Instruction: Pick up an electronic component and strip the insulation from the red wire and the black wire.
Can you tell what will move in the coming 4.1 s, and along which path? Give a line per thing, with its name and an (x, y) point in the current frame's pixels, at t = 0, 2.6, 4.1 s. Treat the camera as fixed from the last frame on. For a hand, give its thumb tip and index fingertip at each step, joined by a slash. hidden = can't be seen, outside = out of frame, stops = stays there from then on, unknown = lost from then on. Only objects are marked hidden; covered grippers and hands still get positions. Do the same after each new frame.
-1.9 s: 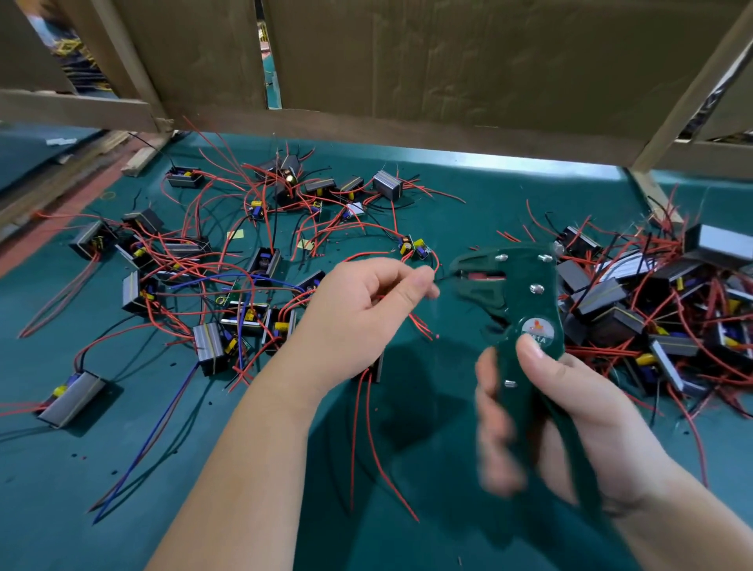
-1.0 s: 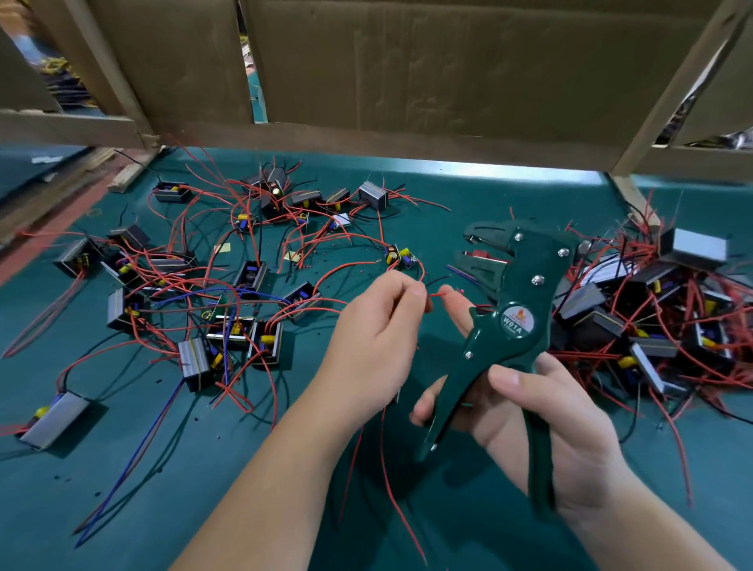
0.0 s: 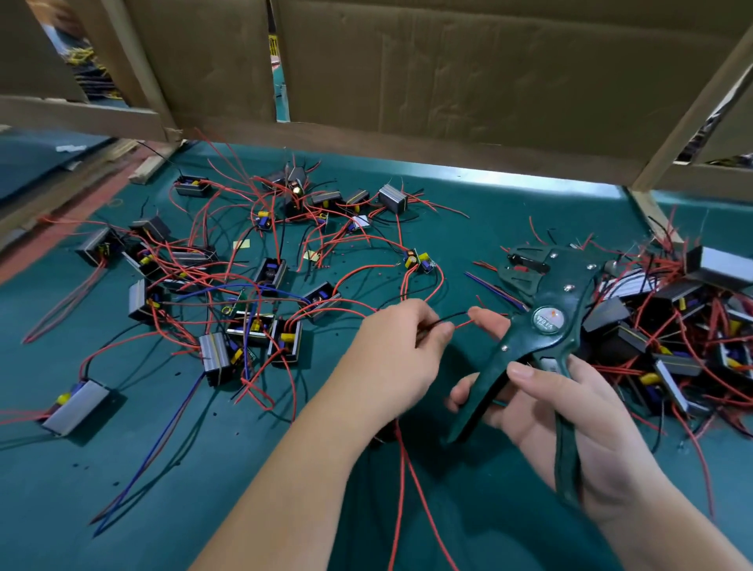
green wire stripper: (542, 334) (611, 326) (608, 326)
left hand: (448, 321)/(437, 342) (346, 211)/(331, 181) (495, 329)/(467, 297)
right hand: (506, 373)/(471, 316) (574, 365)/(526, 291) (608, 357)/(497, 292)

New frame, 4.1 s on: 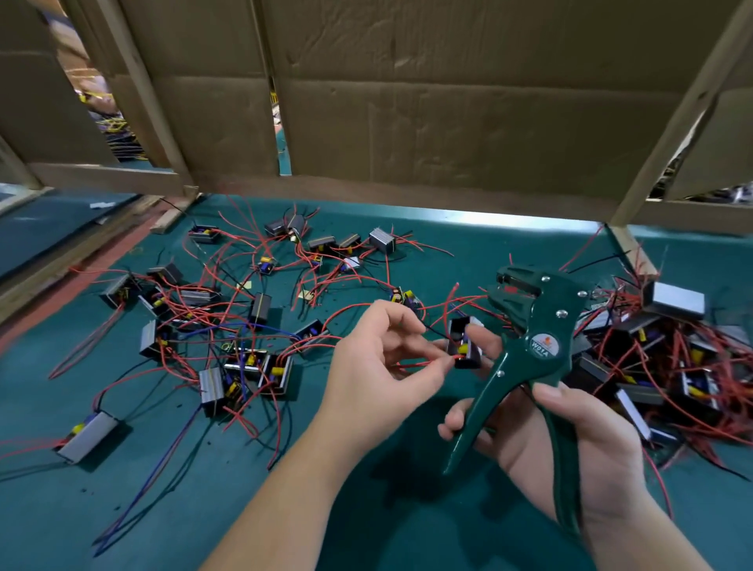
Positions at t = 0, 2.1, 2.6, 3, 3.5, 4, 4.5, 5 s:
green wire stripper: (539, 359) (481, 399) (483, 404) (483, 405) (480, 407) (485, 386) (483, 384) (477, 397)
grey component with red and black wires: (464, 343) hidden hidden hidden hidden (371, 379) (368, 380) hidden
left hand: (451, 363)/(424, 334) (403, 328)/(406, 325) (407, 331)/(412, 331) (407, 333)/(410, 333) (403, 340)/(405, 339) (375, 315)/(400, 336) (399, 329)/(406, 334) (403, 331)/(408, 336)
right hand: (527, 386)/(454, 328) (456, 411)/(405, 407) (461, 416)/(419, 430) (461, 416)/(419, 430) (463, 412)/(427, 439) (473, 362)/(448, 421) (484, 404)/(438, 413) (463, 416)/(425, 423)

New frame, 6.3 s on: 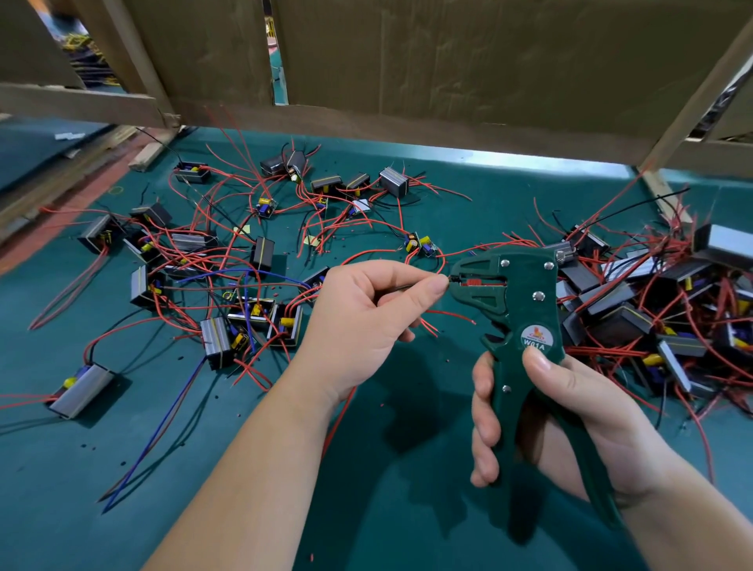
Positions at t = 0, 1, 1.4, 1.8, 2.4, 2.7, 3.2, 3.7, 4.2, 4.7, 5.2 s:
green wire stripper: (531, 353) (567, 318) (474, 363) (498, 372) (503, 360) (498, 360) (678, 289) (532, 337) (534, 336) (528, 339) (540, 337)
grey component with red and black wires: hidden hidden (425, 331) (427, 368) (426, 359) (426, 361) (535, 335) hidden hidden hidden hidden
grey component with yellow stripe: (262, 253) (262, 253) (262, 253) (262, 253) (262, 253) (262, 253) (262, 253) (262, 253) (262, 253) (265, 247) (376, 214)
left hand: (449, 284)/(453, 289) (412, 275)/(433, 296) (418, 261)/(436, 258) (286, 224)/(308, 227) (406, 248)/(419, 264) (362, 241)/(397, 264) (351, 260)/(365, 247) (249, 236)/(233, 215) (252, 235)/(237, 217) (294, 261)/(261, 242) (378, 169)/(383, 161)
right hand: (521, 360)/(473, 390) (562, 331)/(498, 334) (450, 401)/(401, 362) (483, 422)/(412, 391) (494, 425)/(418, 377) (488, 423)/(418, 379) (612, 313)/(593, 259) (508, 395)/(462, 327) (509, 388)/(459, 332) (507, 385)/(459, 334) (516, 396)/(469, 332)

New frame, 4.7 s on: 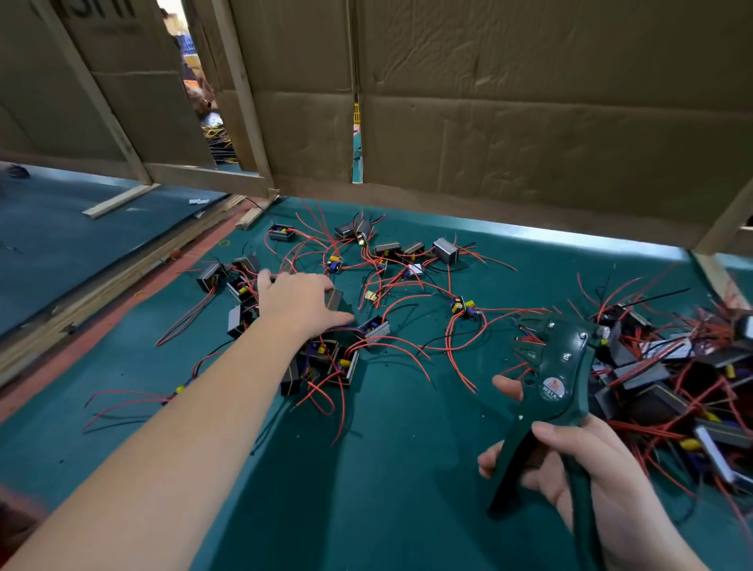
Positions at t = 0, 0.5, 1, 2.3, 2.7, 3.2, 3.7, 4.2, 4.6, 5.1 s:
green wire stripper: (549, 403) (559, 401) (584, 386) (566, 388) (573, 391) (559, 397) stops
grey component with yellow stripe: (333, 300) (424, 288) (415, 322) hidden (393, 363) stops
tangled bunch of wired components: (320, 359) (320, 359) (320, 359) (303, 352) (329, 290) (353, 312) (347, 318) stops
silver component with red wires: (189, 397) (189, 397) (189, 397) (189, 397) (189, 397) (251, 370) (283, 330) stops
left hand: (353, 312)/(328, 294) (429, 250)/(433, 245) (407, 274)/(419, 282) (410, 348)/(383, 316) (340, 273)/(326, 285) (378, 328)/(352, 314) (297, 213)/(262, 200) (331, 253)/(318, 234) (463, 270)/(432, 246) (436, 289)/(422, 274)
right hand: (528, 441)/(489, 391) (535, 451)/(497, 389) (604, 437)/(508, 378) (586, 436)/(500, 383) (591, 439)/(499, 383) (581, 456)/(491, 391) (593, 455)/(494, 389) (581, 460)/(484, 395) (589, 454)/(492, 390) (602, 471)/(490, 391)

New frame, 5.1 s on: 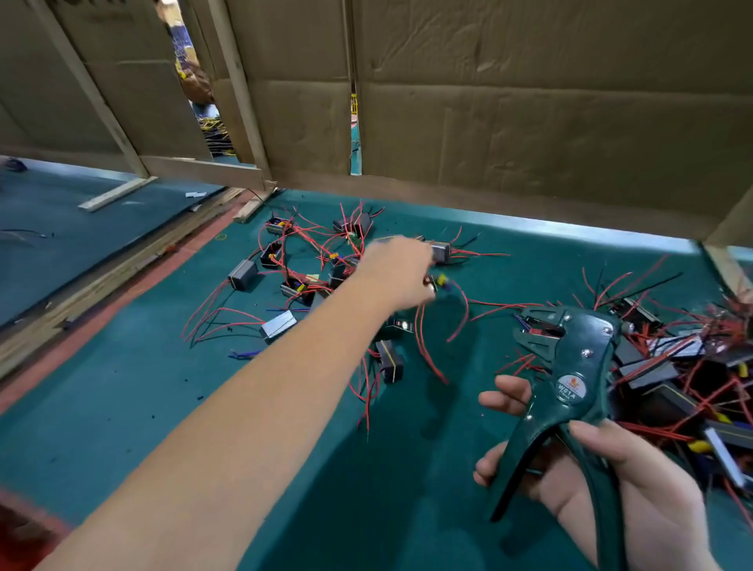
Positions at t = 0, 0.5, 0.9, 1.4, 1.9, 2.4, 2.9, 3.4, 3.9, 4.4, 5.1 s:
green wire stripper: (567, 401) (566, 398) (563, 399) (559, 403) (561, 402) (556, 402) (549, 404) stops
silver component with red, black and blue wires: hidden hidden hidden hidden (311, 181) (278, 213) hidden hidden hidden hidden hidden
grey component with red wires: hidden hidden hidden hidden hidden hidden hidden (330, 237) (291, 204) (308, 192) hidden
dark grey component with red wires: hidden hidden hidden hidden hidden hidden hidden hidden (326, 290) (326, 290) (371, 272)
left hand: (437, 283)/(422, 267) (332, 167)/(322, 167) (273, 239)/(286, 229) (325, 262)/(318, 271) (288, 130)/(290, 164) (262, 171)/(264, 185) (347, 273)/(324, 255) (325, 225)/(328, 236) (269, 160)/(308, 194) (318, 163)/(313, 181) (370, 283)/(358, 268)
right hand: (610, 481)/(491, 390) (596, 464)/(491, 389) (585, 458)/(490, 391) (586, 469)/(486, 397) (585, 467)/(486, 396) (584, 468)/(482, 397) (581, 474)/(480, 395) (565, 434)/(480, 384) (580, 474)/(478, 394) (586, 478)/(479, 394) (585, 481)/(478, 398)

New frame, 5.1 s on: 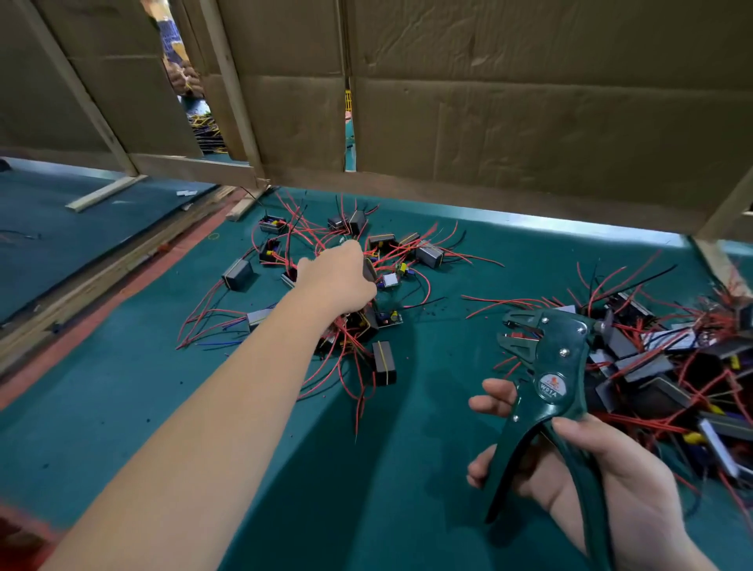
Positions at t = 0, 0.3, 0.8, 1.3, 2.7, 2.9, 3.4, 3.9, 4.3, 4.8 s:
green wire stripper: (547, 400) (548, 397) (558, 385) (551, 380) (528, 393) (533, 392) (595, 376) (591, 369) stops
grey component with red and black wires: (238, 274) (238, 274) (238, 274) (238, 274) (269, 215) (315, 116) (406, 285) (413, 311) (430, 326) (456, 350)
dark grey component with red wires: (367, 271) (300, 228) (362, 174) hidden hidden hidden hidden hidden hidden hidden
ribbed grey component with red wires: (428, 254) (428, 254) (428, 254) (420, 234) hidden hidden hidden hidden hidden hidden
left hand: (365, 281)/(354, 266) (326, 222)/(306, 222) (377, 171)/(350, 169) (428, 249)/(411, 236) (305, 215)/(281, 233) (370, 90)/(360, 109) (432, 305)/(421, 272) (445, 312)/(357, 241) (450, 306)/(457, 278) (458, 303)/(453, 265)
right hand: (585, 476)/(476, 395) (577, 469)/(478, 396) (588, 452)/(482, 383) (583, 449)/(479, 386) (562, 469)/(464, 398) (566, 469)/(466, 396) (626, 423)/(509, 361) (615, 406)/(512, 363) (620, 404)/(514, 360) (622, 412)/(509, 364)

